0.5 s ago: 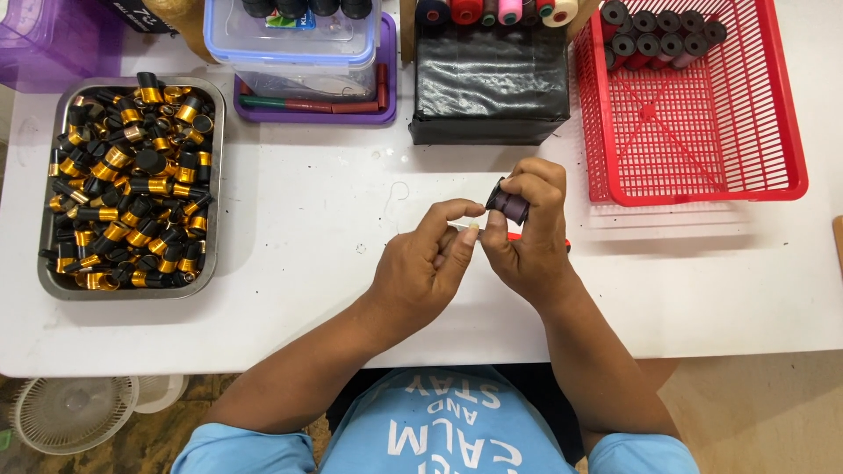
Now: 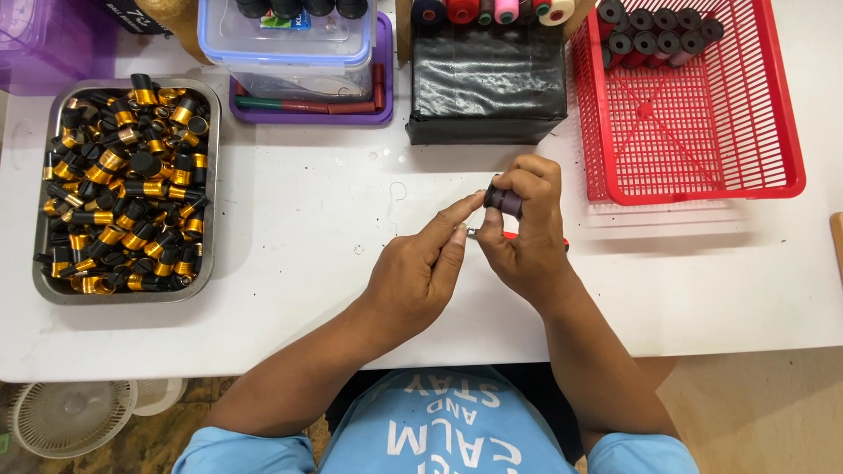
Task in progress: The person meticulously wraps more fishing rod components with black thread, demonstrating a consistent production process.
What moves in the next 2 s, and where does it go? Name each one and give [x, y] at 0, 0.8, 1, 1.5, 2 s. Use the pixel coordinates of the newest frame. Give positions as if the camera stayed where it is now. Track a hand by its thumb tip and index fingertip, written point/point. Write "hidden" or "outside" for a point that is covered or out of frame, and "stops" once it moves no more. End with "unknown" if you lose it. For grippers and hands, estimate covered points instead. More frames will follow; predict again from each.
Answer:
left hand: [455, 233]/[482, 198] [462, 244]/[489, 201] stops
right hand: [494, 206]/[497, 184] [503, 210]/[507, 177] [502, 207]/[510, 181] [502, 204]/[508, 179] [513, 207]/[509, 167]

